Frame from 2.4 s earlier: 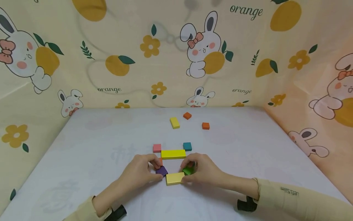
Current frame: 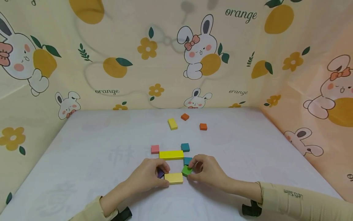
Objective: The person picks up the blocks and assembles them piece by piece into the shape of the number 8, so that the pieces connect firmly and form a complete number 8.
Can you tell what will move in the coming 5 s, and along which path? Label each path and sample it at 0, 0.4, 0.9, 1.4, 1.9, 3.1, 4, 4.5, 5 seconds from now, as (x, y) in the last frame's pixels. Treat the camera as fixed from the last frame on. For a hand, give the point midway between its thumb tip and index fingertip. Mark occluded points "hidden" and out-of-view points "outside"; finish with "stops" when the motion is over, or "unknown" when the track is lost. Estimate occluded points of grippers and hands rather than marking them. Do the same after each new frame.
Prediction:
left hand: (173, 178) (173, 178) (173, 178) (173, 178) (173, 178) (172, 175) (156, 147) stops
right hand: (192, 173) (192, 173) (192, 173) (192, 171) (191, 145) (192, 144) unknown

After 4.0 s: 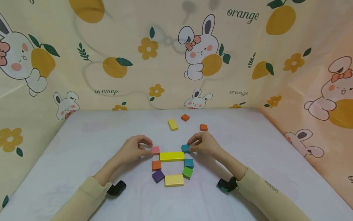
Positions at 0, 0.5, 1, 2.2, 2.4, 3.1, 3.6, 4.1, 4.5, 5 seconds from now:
orange square block: (204, 128) (204, 128) (204, 128) (204, 128) (204, 128) (200, 127) (175, 133) (163, 139) (162, 140) (161, 141)

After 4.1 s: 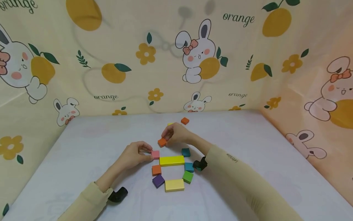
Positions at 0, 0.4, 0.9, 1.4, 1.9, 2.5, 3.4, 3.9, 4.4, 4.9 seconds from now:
orange square block: (162, 142) (160, 144) (160, 145) (159, 146) stops
right hand: (167, 141) (166, 142) (165, 143) (164, 143) (161, 144) (162, 144) (162, 143) (161, 145) stops

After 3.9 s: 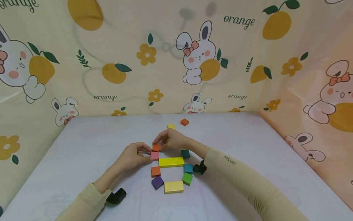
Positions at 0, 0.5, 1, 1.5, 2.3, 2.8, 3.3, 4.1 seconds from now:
right hand: (161, 146) (160, 146) (159, 147) (159, 147) (190, 124) (195, 122) (187, 120) (188, 121)

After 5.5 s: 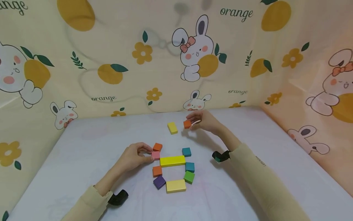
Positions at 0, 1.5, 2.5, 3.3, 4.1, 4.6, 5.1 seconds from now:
orange square block: (187, 124) (184, 143) stops
right hand: (192, 123) (189, 139) (187, 141) (187, 141) (186, 128) (176, 124) (176, 127)

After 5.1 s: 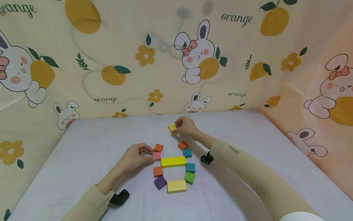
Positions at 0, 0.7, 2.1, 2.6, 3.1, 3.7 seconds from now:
pale yellow rectangular block: (173, 129) (170, 132) (171, 135) (170, 140) (171, 142) hidden
right hand: (177, 128) (175, 130) (177, 133) (175, 138) (175, 139) unknown

